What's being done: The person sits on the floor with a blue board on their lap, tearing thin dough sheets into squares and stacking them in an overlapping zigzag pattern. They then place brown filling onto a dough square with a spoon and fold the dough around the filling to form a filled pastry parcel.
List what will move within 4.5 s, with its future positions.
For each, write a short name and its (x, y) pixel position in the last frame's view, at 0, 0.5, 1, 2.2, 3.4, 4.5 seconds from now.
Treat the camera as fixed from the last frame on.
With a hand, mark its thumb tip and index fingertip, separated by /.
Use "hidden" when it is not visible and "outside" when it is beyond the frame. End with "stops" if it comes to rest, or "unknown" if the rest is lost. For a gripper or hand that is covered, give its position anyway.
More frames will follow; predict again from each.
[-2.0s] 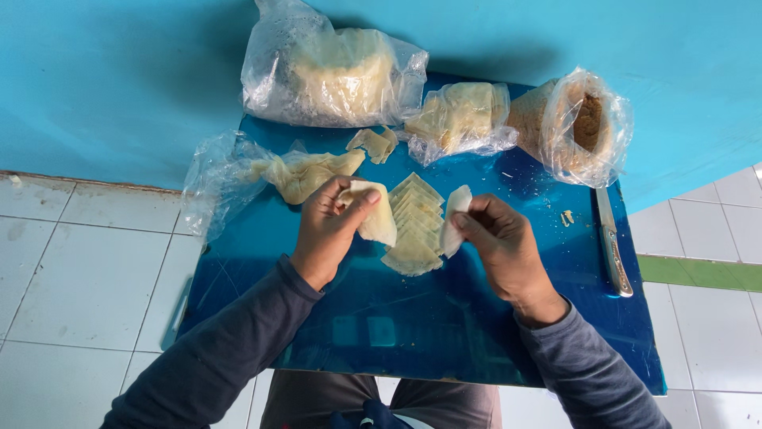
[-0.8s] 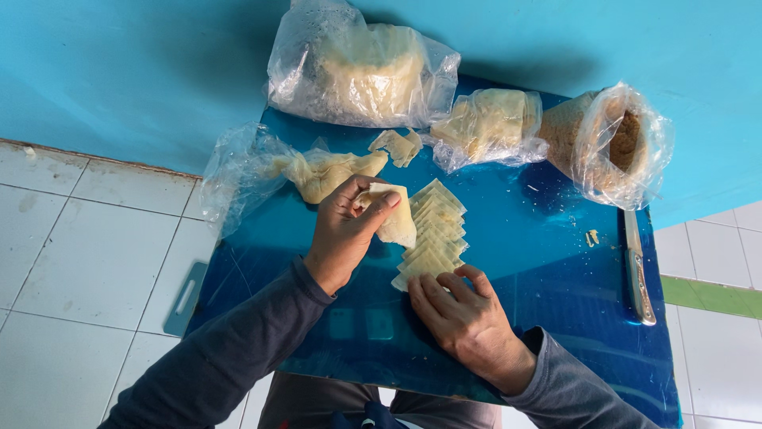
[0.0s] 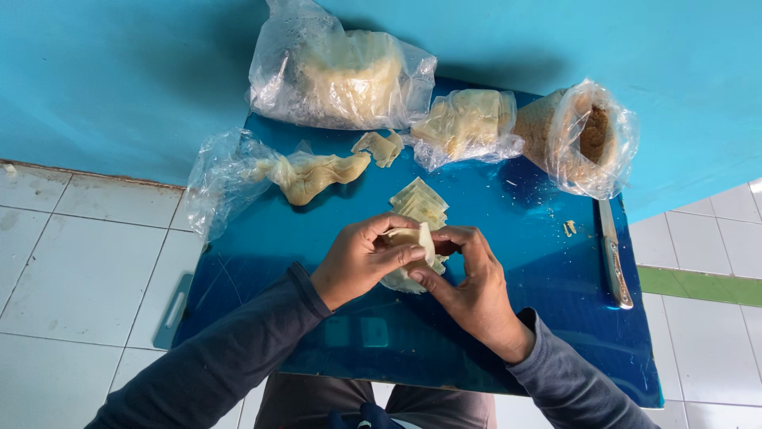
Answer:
thin pale dough wrapper: (425, 244) (451, 242) (404, 276) (410, 298) (410, 298) hidden
thin pale dough wrapper: hidden (399, 241) (389, 213) (417, 240) (454, 235) (400, 295)
left hand: (415, 254)/(419, 233) (400, 220)/(401, 215) (380, 197)/(384, 187) (413, 250)/(425, 216) (386, 217)/(383, 195) (386, 209)/(387, 194)
right hand: (411, 274)/(436, 240) (464, 238)/(457, 233) (424, 298)/(411, 269) (413, 277)/(436, 239) (465, 244)/(468, 235) (398, 320)/(398, 286)

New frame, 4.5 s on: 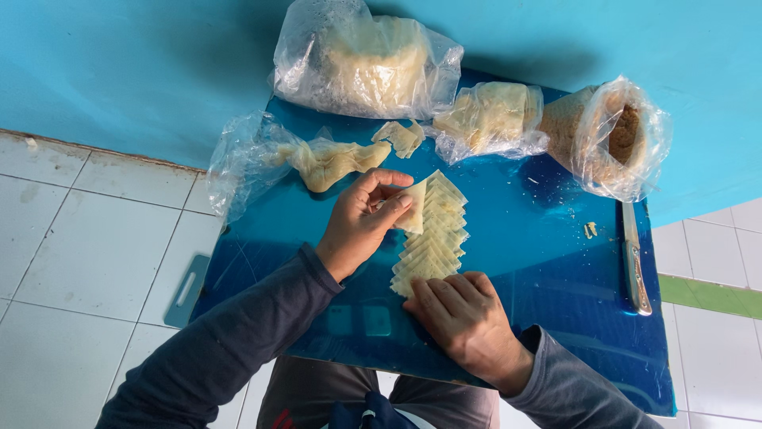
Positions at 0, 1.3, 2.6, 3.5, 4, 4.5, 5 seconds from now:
thin pale dough wrapper: (417, 286) (430, 309) hidden hidden hidden hidden hidden
thin pale dough wrapper: (411, 209) (470, 255) (417, 295) (421, 310) stops
left hand: (408, 200)/(410, 185) (407, 210)/(419, 218) (420, 214)/(419, 208) (405, 219)/(400, 212) (412, 216)/(408, 210) (422, 224)/(420, 209) (398, 173)/(378, 143)
right hand: (414, 311)/(416, 277) (483, 259)/(478, 249) (426, 331)/(412, 296) (479, 269)/(477, 257) (528, 153)/(538, 121) (533, 145)/(533, 115) (511, 166)/(501, 148)

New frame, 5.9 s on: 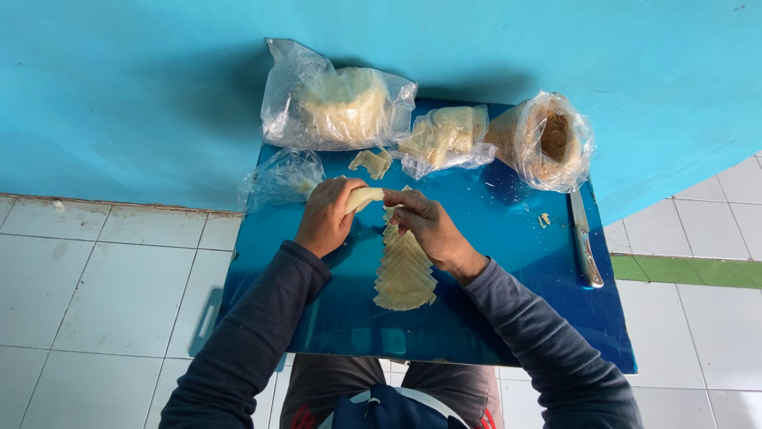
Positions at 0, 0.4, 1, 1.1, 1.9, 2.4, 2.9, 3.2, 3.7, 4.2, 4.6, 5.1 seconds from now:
plastic piping bag of pale paste: (324, 191) (325, 189) (323, 190) (321, 191) (303, 197) stops
left hand: (361, 199)/(367, 181) (364, 196)/(370, 176) (357, 196)/(362, 175) (353, 196)/(359, 177) (361, 210)/(355, 173) (389, 284)/(384, 249) (387, 279)/(381, 244) (384, 280)/(377, 245) (385, 282)/(381, 248) (386, 276)/(380, 249) (389, 277)/(383, 237) (385, 268)/(383, 225)
right hand: (394, 210)/(377, 193) (395, 207)/(380, 187) (390, 211)/(375, 192) (389, 211)/(374, 192) (442, 255)/(424, 241) (430, 293)/(409, 270) (424, 286)/(395, 262) (437, 274)/(402, 254) (420, 301)/(387, 280) (431, 262)/(388, 254) (423, 245)/(382, 235) (432, 230)/(400, 210)

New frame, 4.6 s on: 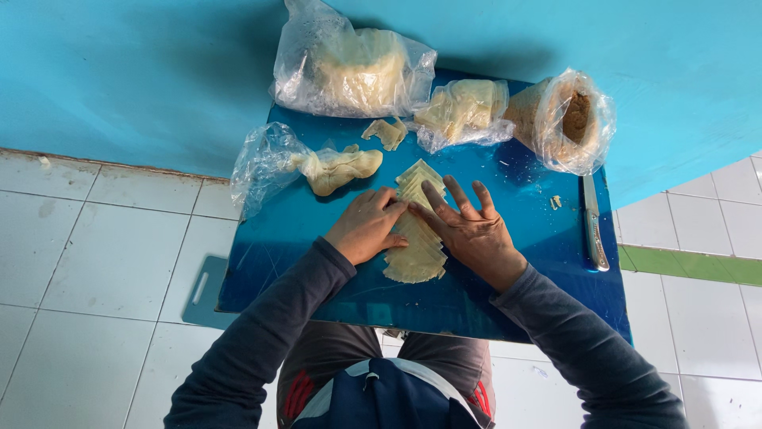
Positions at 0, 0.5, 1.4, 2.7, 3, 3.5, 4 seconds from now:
left hand: (410, 245)/(406, 205) (406, 236)/(406, 193) (403, 198)/(403, 181) stops
right hand: (446, 215)/(407, 202) (456, 200)/(426, 178) (419, 204)/(418, 172) (420, 179)/(412, 154) (421, 163)/(417, 140) (430, 146)/(411, 141) (427, 165)/(428, 144)

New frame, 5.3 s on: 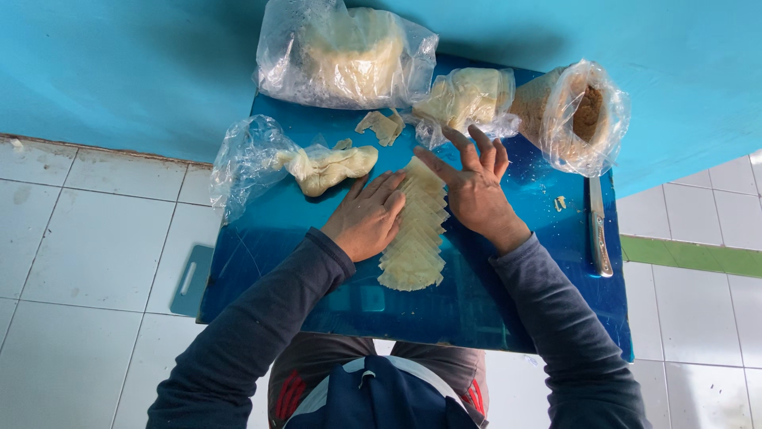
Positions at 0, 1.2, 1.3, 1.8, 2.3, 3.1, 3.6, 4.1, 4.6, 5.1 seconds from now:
thin pale dough wrapper: (411, 273) (411, 273) (411, 273) (411, 273) (411, 273) (411, 273) (411, 273) (400, 276) (428, 266) (434, 301)
left hand: (400, 218)/(397, 199) (402, 292)/(398, 279) (401, 320)/(398, 301) (386, 319)/(379, 307) (389, 313)/(380, 309) (393, 302)/(389, 292) (399, 298)/(394, 290) (390, 297)/(385, 285) (390, 313)/(387, 300) (412, 338)/(411, 313)
right hand: (455, 176)/(417, 150) (445, 324)/(428, 292) (442, 324)/(430, 290) (488, 323)/(466, 302) (627, 241)/(642, 214) (612, 161)/(615, 155) (605, 169)/(623, 142) (403, 304)/(409, 293) (444, 283)/(444, 280) (433, 335)/(437, 329)

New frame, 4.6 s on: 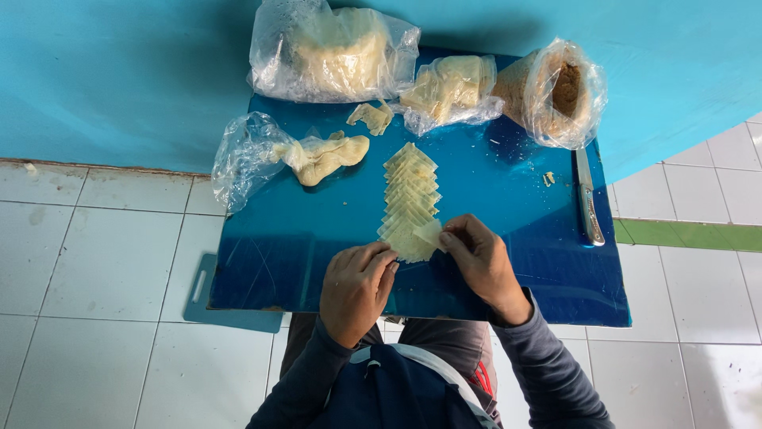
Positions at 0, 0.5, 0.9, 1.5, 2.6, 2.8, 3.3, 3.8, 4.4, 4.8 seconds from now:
thin pale dough wrapper: (430, 235) (438, 262) (438, 274) (430, 283) stops
small clear plastic spoon: hidden hidden hidden hidden (588, 122) (589, 118) (556, 175) (460, 279) (457, 284) (455, 283)
left hand: (395, 266)/(391, 254) (416, 284)/(414, 263) (421, 282)/(417, 266) (418, 290)/(416, 283) (411, 293)/(406, 287) (411, 293)/(406, 289) (411, 290)/(405, 287) (408, 287)/(403, 281) stops
right hand: (444, 237)/(444, 236) (436, 282)/(439, 273) (428, 302)/(430, 287) (607, 170)/(629, 149) (621, 117)/(613, 113) (626, 117)/(618, 112) (608, 201)/(597, 195) (502, 289)/(494, 282) (487, 297)/(486, 289) (494, 292)/(491, 287)

